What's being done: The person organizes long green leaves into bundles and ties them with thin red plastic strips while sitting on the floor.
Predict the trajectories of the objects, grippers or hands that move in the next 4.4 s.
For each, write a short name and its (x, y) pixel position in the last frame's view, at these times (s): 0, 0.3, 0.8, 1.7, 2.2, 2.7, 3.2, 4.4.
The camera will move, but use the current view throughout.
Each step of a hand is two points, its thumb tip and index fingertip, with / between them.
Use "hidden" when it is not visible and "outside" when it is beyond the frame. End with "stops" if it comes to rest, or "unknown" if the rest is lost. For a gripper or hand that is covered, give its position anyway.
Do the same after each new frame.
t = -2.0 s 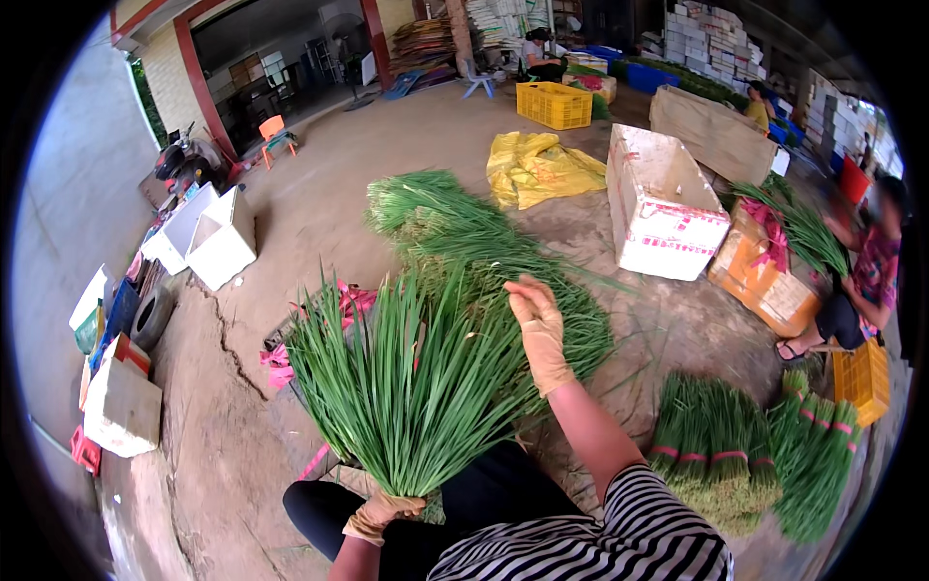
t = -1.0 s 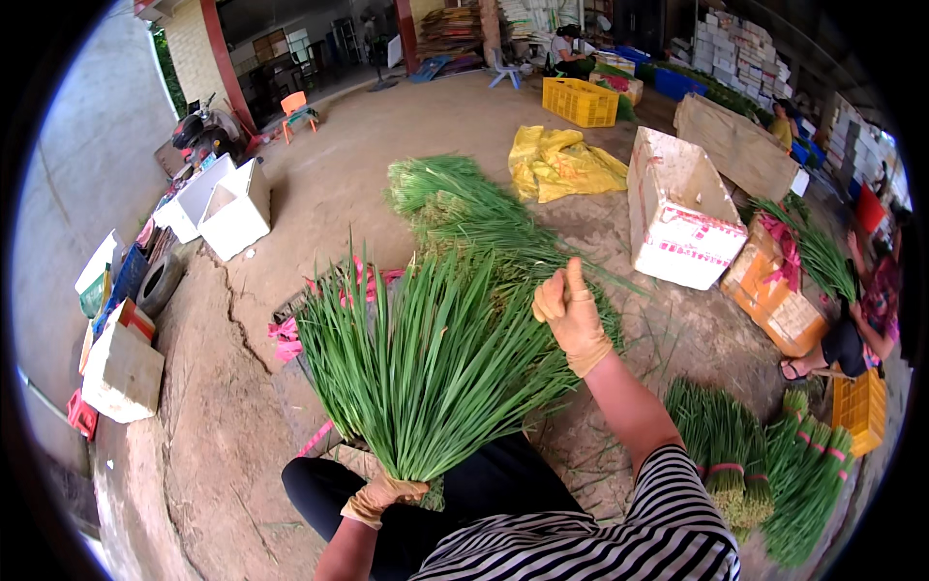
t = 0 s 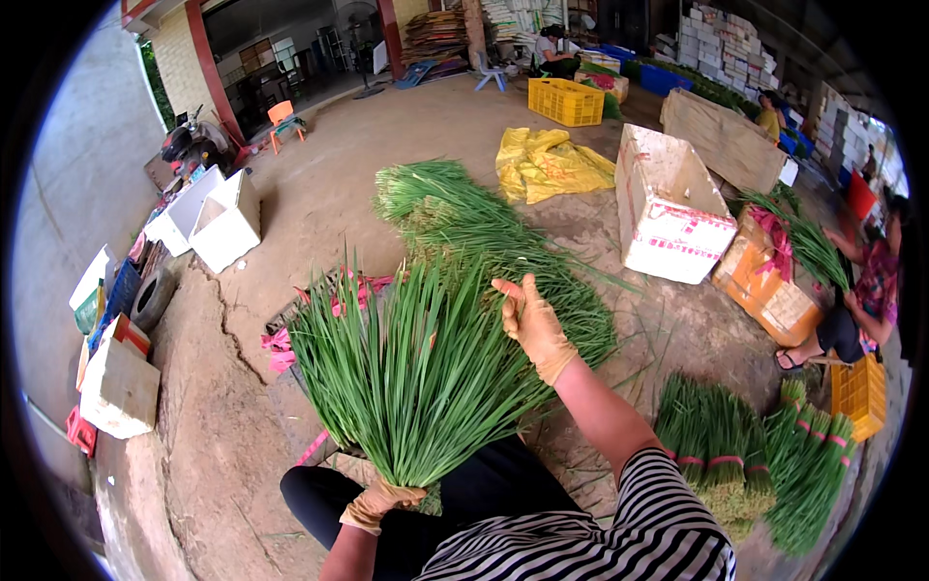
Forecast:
bunch of long green leaves: (417, 385) (416, 386) (415, 388) (430, 389) (431, 392) (435, 394) stops
right hand: (531, 274)/(493, 284) (529, 257)/(509, 269) (445, 357)/(463, 339) (507, 261)/(495, 260) (494, 248)/(476, 265) (453, 293)/(453, 293) (458, 299)/(462, 297) (468, 288)/(462, 292)

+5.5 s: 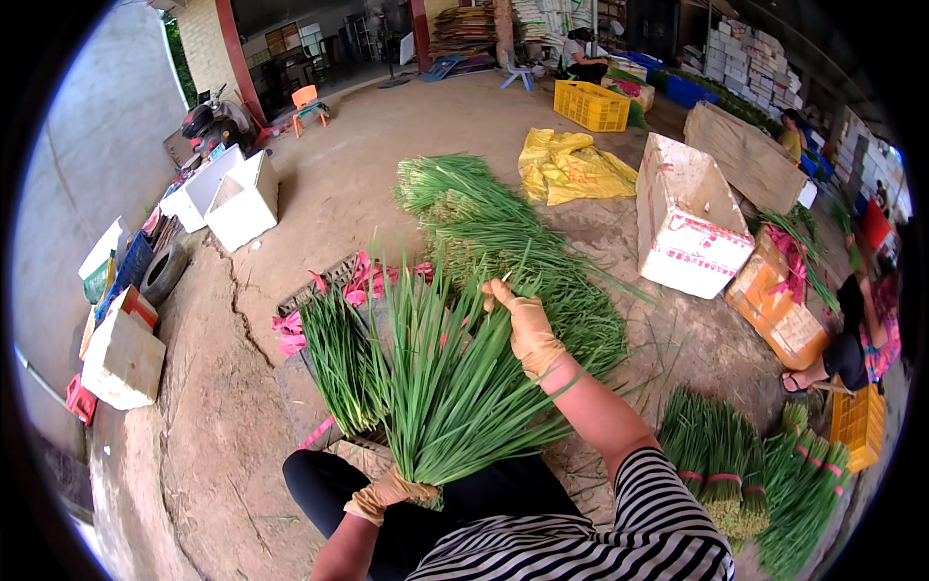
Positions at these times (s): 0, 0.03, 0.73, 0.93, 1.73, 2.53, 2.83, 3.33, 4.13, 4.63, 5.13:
bunch of long green leaves: (450, 389) (450, 389) (455, 391) (461, 313) (476, 317) (386, 362) (388, 360) (392, 363) (404, 362) stops
left hand: (434, 487)/(435, 470) (434, 488)/(435, 470) (431, 489)/(433, 466) (386, 411)/(387, 388) (462, 451)/(411, 374) (418, 462)/(430, 452) (414, 465)/(427, 446) (413, 464)/(424, 461) (425, 474)/(432, 467) stops
right hand: (495, 282)/(485, 294) (496, 283)/(485, 294) (535, 266)/(522, 264) (625, 283)/(639, 269) (442, 383)/(439, 368) (449, 372)/(450, 363) (454, 357)/(462, 353) (525, 373)/(532, 364) (515, 323)/(508, 329) (474, 327)/(475, 333) (526, 318)/(520, 327)

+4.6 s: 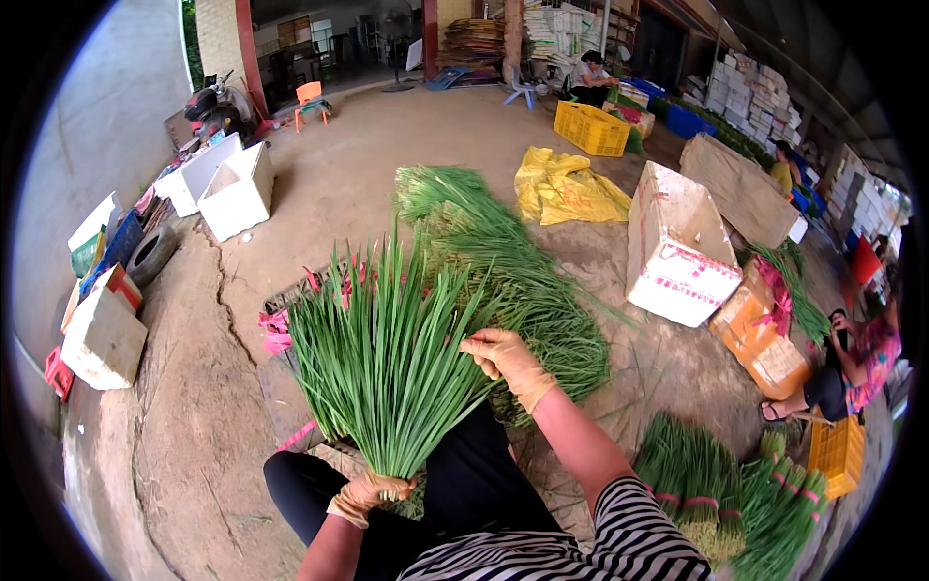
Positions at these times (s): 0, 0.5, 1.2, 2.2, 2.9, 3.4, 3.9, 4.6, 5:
bunch of long green leaves: (398, 375) (392, 376) (392, 373) (370, 374) (383, 366) (416, 377) (422, 381) (430, 384) (418, 388)
left hand: (408, 487)/(414, 479) (402, 484)/(408, 477) (396, 483)/(410, 459) (390, 467)/(401, 471) (408, 478)/(408, 472) (418, 489)/(419, 475) (417, 489)/(419, 472) (425, 492)/(426, 482) (427, 487)/(430, 480)
right hand: (465, 341)/(465, 347) (518, 336)/(511, 344) (493, 351)/(493, 349) (467, 405)/(461, 411) (491, 334)/(482, 321) (457, 285)/(449, 275) (468, 288)/(465, 310) (572, 298)/(560, 322) (474, 373)/(472, 346)

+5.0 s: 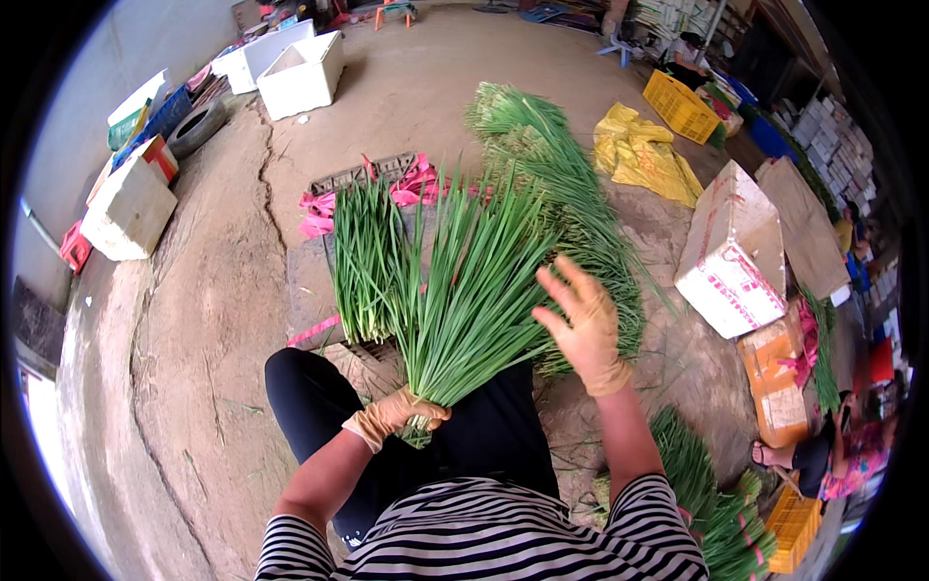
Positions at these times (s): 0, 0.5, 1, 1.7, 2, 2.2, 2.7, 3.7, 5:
left hand: (443, 417)/(448, 409) (447, 419)/(451, 410) (432, 406)/(448, 398) (434, 415)/(436, 412) (436, 422)/(438, 415) (434, 426)/(436, 417) (428, 428)/(432, 416) (423, 432)/(429, 421) (434, 427)/(440, 408)
right hand: (539, 310)/(547, 280) (458, 395)/(449, 386) (458, 406)/(453, 397) outside (563, 290)/(561, 300) (542, 275)/(537, 277) (600, 270)/(578, 283) (537, 266)/(539, 260) (546, 247)/(536, 255)

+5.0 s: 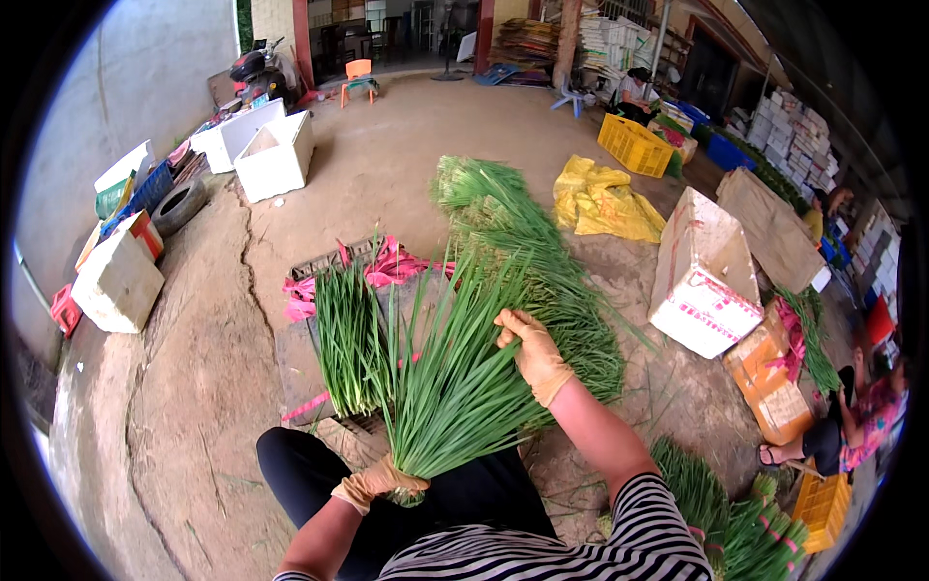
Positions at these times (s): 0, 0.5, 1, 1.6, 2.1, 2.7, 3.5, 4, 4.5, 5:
bunch of long green leaves: (453, 385) (452, 388) (452, 388) (489, 236) (501, 326) (378, 377) (401, 364) (370, 308) (371, 347) (371, 383)
left hand: (426, 486)/(431, 469) (429, 487)/(430, 472) (429, 487)/(430, 475) (369, 230)/(378, 214) (398, 331)/(420, 294) (397, 417)/(420, 384) (424, 414)/(418, 403) (430, 326)/(415, 314) (399, 382)/(409, 362) (399, 415)/(397, 410)
right hand: (506, 312)/(498, 320) (491, 345)/(498, 336) (478, 351)/(489, 346) (522, 402)/(518, 405) (469, 316)/(441, 300) (417, 467)/(393, 456) (481, 314)/(477, 323) (448, 414)/(461, 327) (405, 451)/(399, 410) (480, 289)/(472, 294)

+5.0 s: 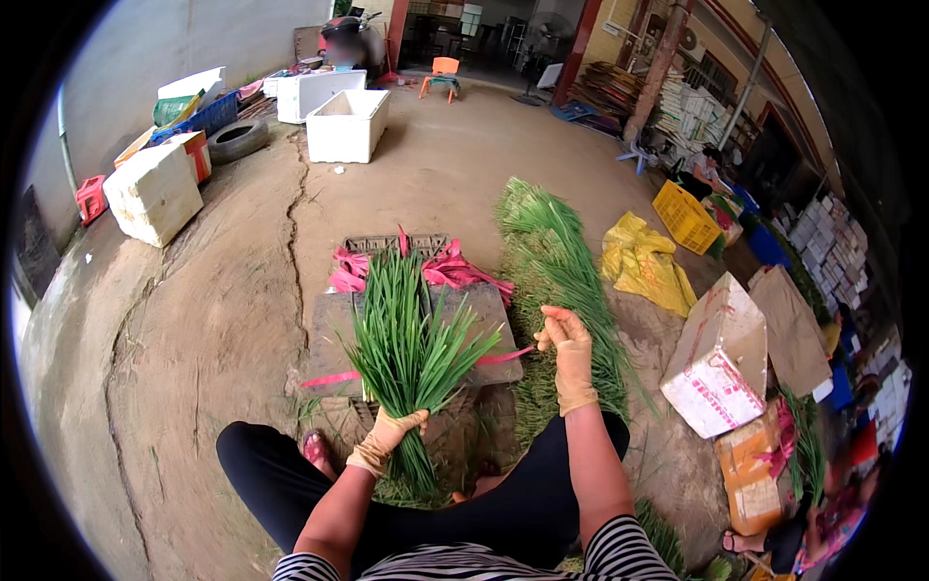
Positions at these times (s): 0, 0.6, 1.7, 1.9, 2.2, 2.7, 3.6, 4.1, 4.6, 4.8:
bunch of long green leaves: (406, 375) (425, 377) (437, 386) (438, 386) (449, 385) (455, 398) (460, 399) (480, 390) stops
left hand: (427, 413)/(424, 408) (439, 425)/(437, 423) (447, 426)/(442, 424) (449, 426)/(445, 424) (453, 425)/(448, 418) (459, 433)/(455, 422) stops
right hand: (548, 317)/(539, 319) (541, 338)/(528, 346) (475, 366)/(480, 352) (475, 359)/(481, 361) (519, 354)/(514, 360) (450, 361)/(455, 340) (469, 339)/(475, 331) (531, 345)/(538, 345) (483, 364)/(496, 360) (534, 343)/(537, 347)

